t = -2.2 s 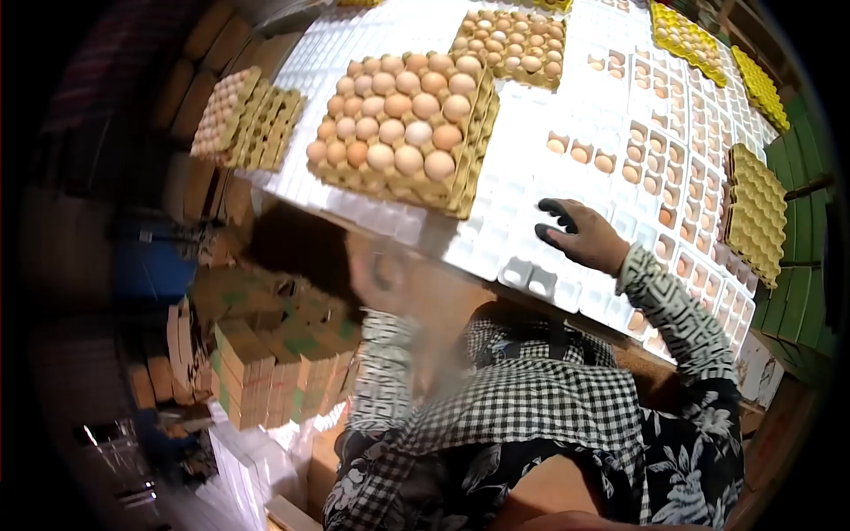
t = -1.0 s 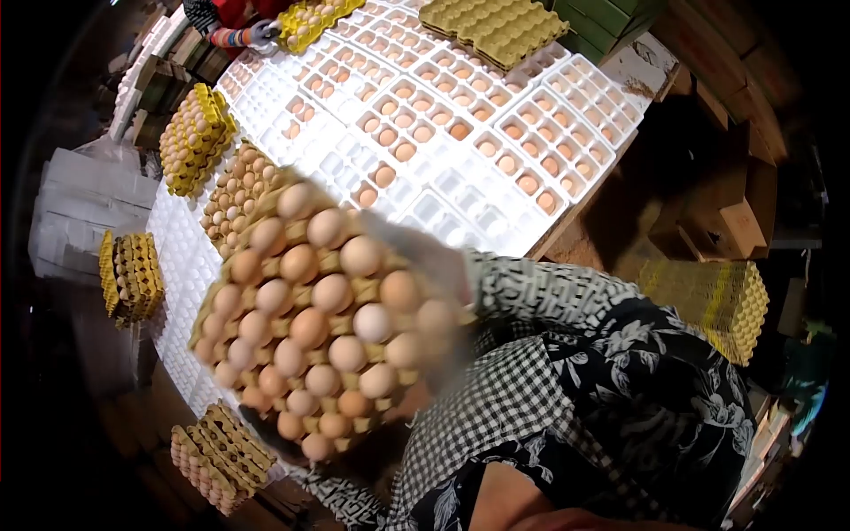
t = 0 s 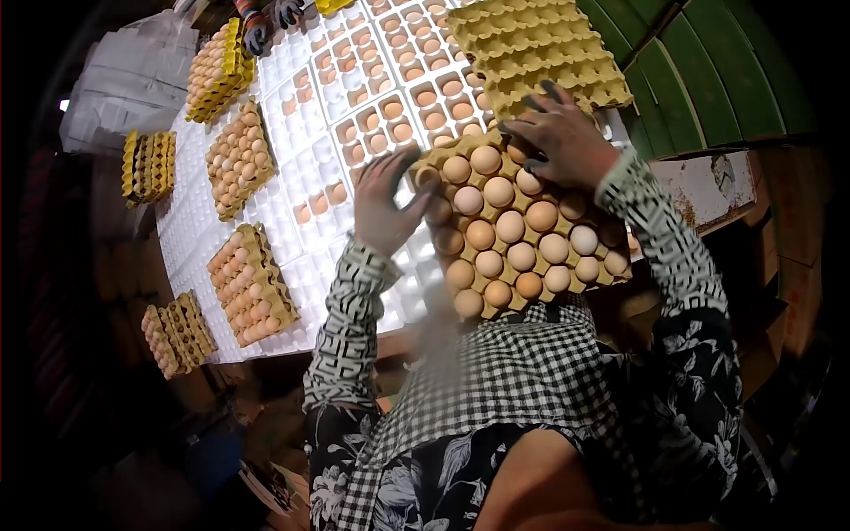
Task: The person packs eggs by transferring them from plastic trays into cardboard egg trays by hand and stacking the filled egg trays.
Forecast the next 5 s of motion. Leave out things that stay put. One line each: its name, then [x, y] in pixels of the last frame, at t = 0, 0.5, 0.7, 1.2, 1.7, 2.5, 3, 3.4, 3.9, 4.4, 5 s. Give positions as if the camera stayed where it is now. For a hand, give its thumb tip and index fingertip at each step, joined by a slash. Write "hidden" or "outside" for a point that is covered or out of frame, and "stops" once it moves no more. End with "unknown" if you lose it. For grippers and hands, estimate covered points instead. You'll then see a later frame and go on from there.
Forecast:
handful of brown eggs: hidden [393, 157] [406, 164] [436, 183] [294, 201] hidden hidden hidden hidden hidden hidden
handful of brown eggs: hidden [547, 147] [589, 121] [489, 195] [342, 148] hidden hidden hidden hidden hidden hidden
handful of brown eggs: hidden hidden hidden hidden hidden hidden [525, 183] [572, 165] [636, 143] [592, 165] [313, 229]
left hand: [435, 190]/[414, 148] [398, 157]/[408, 134] [451, 189]/[448, 166] [431, 201]/[431, 170] [306, 208]/[287, 195] [292, 181]/[283, 167] [310, 164]/[298, 153] [542, 202]/[546, 156] [548, 206]/[564, 170] [451, 187]/[418, 172] [304, 232]/[296, 226]
right hand: [527, 154]/[508, 118] [557, 168]/[553, 138] [585, 132]/[572, 99] [505, 206]/[499, 186] [350, 143]/[351, 144] [331, 161]/[316, 137] [530, 202]/[527, 164] [640, 151]/[638, 128] [649, 137]/[631, 114] [588, 173]/[614, 151] [316, 243]/[323, 220]

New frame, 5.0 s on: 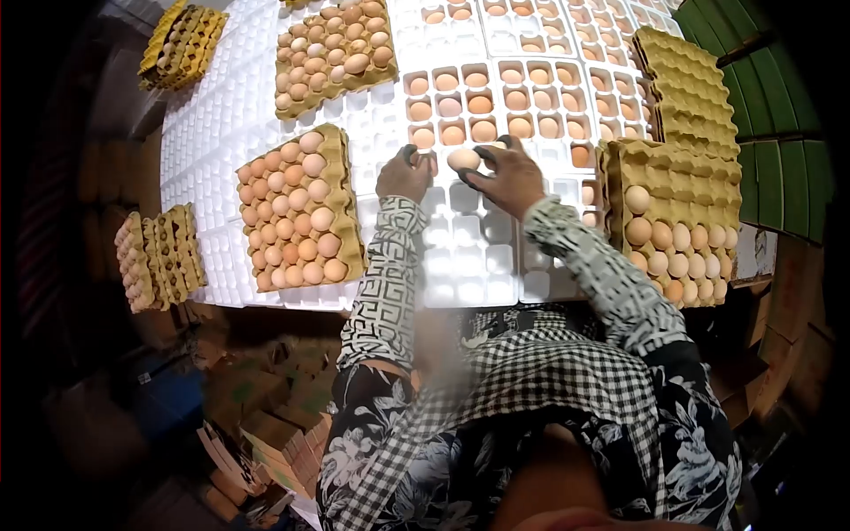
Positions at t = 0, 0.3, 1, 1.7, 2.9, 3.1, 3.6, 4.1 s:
handful of brown eggs: [422, 163] [415, 185] hidden hidden hidden hidden hidden hidden
handful of brown eggs: hidden hidden [638, 200] [644, 232] [490, 196] [495, 197] hidden hidden
handful of brown eggs: hidden hidden [680, 225] [672, 233] [564, 197] [534, 193] hidden hidden
left hand: [428, 159]/[410, 148] [429, 180]/[418, 165] [632, 212]/[647, 182] [649, 245]/[645, 216] [500, 201]/[494, 182] [507, 201]/[504, 186] [527, 228]/[530, 212] [693, 238]/[709, 214]
right hand: [470, 177]/[482, 153] [510, 146]/[516, 122] [668, 257]/[675, 214] [682, 241]/[684, 221] [570, 209]/[575, 188] [536, 200]/[548, 173] [630, 219]/[637, 174] [775, 253]/[780, 228]

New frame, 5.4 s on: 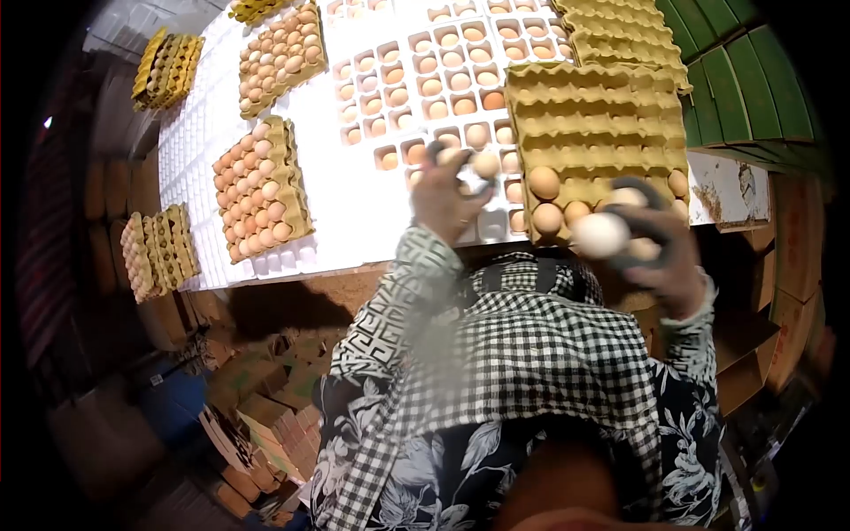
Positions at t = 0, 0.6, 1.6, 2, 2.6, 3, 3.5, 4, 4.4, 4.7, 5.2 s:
handful of brown eggs: [614, 231] [471, 194] hidden hidden hidden hidden hidden hidden hidden hidden hidden
handful of brown eggs: [471, 162] [447, 194] hidden hidden hidden hidden hidden hidden hidden hidden hidden
handful of brown eggs: hidden hidden [544, 188] [548, 199] [552, 218] [373, 204] hidden hidden hidden hidden hidden
handful of brown eggs: hidden hidden hidden [631, 213] [658, 208] [574, 211] [379, 197] hidden hidden hidden hidden
brown egg: hidden hidden hidden hidden hidden hidden hidden hidden [680, 172] [753, 205] [462, 262]
left hand: [490, 187]/[468, 154] [461, 199]/[457, 171] [538, 196]/[550, 159] [608, 193]/[602, 174] [547, 240]/[547, 200] [396, 212]/[369, 196] [365, 175]/[361, 151] [382, 212]/[374, 192] [612, 213]/[621, 185] [685, 214]/[691, 190] [407, 246]/[387, 226]
right hand: [617, 268]/[609, 209] [471, 202]/[472, 172] [590, 232]/[590, 201] [645, 213]/[643, 206] [669, 211]/[666, 204] [569, 255]/[569, 200] [379, 222]/[365, 205] [434, 219]/[422, 191] [676, 168]/[696, 164] [762, 227]/[755, 198] [470, 276]/[456, 249]

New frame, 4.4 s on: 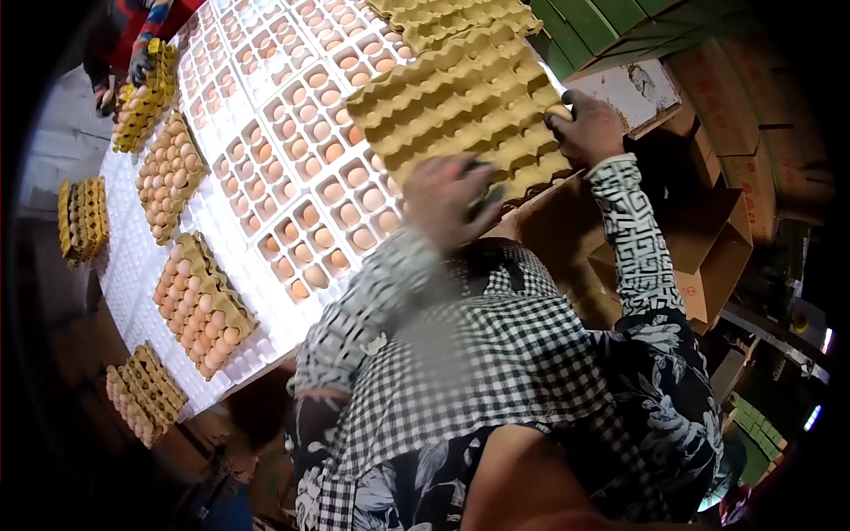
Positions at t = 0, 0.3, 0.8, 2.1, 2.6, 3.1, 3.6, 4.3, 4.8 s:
yellow cardboard egg tray: [465, 119] [465, 119] [465, 119] outside outside stops
yellow cardboard egg tray: hidden hidden hidden [477, 127] [480, 123] [428, 158] [345, 204] [359, 204] [359, 204]
brown egg: [559, 117] [651, 109] [370, 313] hidden hidden hidden hidden hidden hidden
handful of brown eggs: hidden hidden hidden hidden hidden hidden hidden [223, 155] [301, 136]
handful of brown eggs: hidden hidden hidden hidden hidden hidden hidden [375, 61] [337, 127]
left hand: [492, 199]/[489, 168] [582, 154]/[578, 128] [335, 309]/[310, 299] [282, 167]/[283, 149] [437, 164]/[429, 155] [372, 211]/[372, 189] [264, 253]/[266, 245] [213, 147]/[220, 138] [306, 155]/[291, 140]
right hand: [552, 116]/[572, 100] [671, 125]/[650, 101] [383, 322]/[360, 304] outside [564, 59]/[553, 71] [518, 98]/[479, 106] [378, 124]/[392, 101] [350, 70]/[370, 56] [346, 133]/[339, 125]

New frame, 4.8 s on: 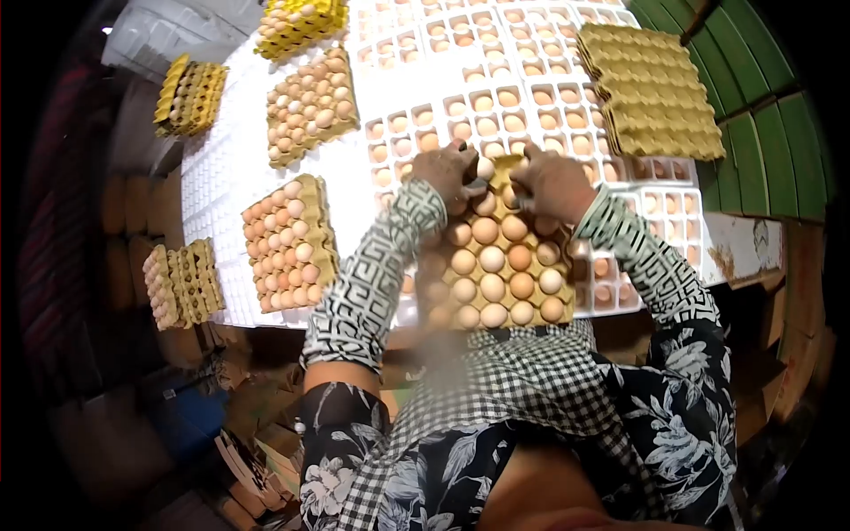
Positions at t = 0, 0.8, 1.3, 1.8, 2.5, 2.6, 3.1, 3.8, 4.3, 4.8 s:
handful of brown eggs: [518, 186] [434, 81] hidden hidden hidden hidden hidden hidden hidden hidden
handful of brown eggs: hidden hidden hidden [509, 178] [399, 64] [411, 73] hidden hidden hidden hidden
handful of brown eggs: hidden hidden hidden hidden hidden hidden hidden [597, 202] [591, 225] [511, 255]
left hand: [476, 189]/[466, 165] [381, 62]/[374, 52] [402, 161]/[407, 134] [368, 173]/[378, 165] [375, 108]/[372, 101] [374, 95]/[370, 87] [381, 96]/[376, 81] [462, 210]/[469, 200] [460, 219]/[473, 188] [442, 245]/[441, 235]
right hand: [525, 197]/[520, 183] [421, 85]/[434, 70] [451, 97]/[449, 78] [509, 166]/[501, 159] [403, 71]/[400, 64] [419, 79]/[414, 74] [528, 78]/[528, 66] [603, 188]/[589, 180] [601, 230]/[580, 197] [525, 256]/[516, 249]

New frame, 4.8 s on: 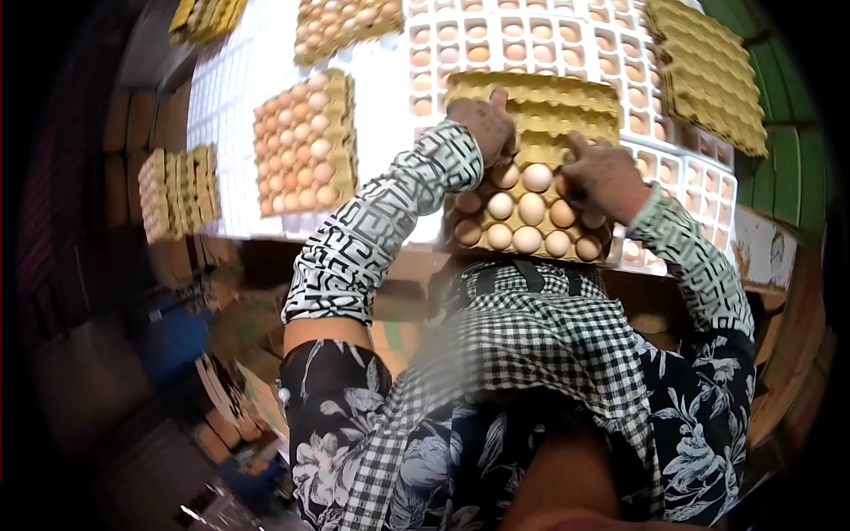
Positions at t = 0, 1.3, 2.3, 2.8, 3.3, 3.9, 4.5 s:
handful of brown eggs: hidden hidden [592, 154] [474, 129] [388, 98] [399, 92] [399, 92]
left hand: [495, 153]/[494, 142] [351, 228]/[336, 216] [496, 207]/[494, 174] [399, 205]/[375, 184] [393, 212]/[374, 205] [383, 218]/[372, 207] [519, 190]/[514, 172]
right hand: [583, 184]/[575, 174] [421, 163]/[428, 125] [590, 164]/[579, 127] [472, 152]/[463, 119] [376, 107]/[370, 87] [370, 98]/[363, 77] [552, 193]/[555, 163]

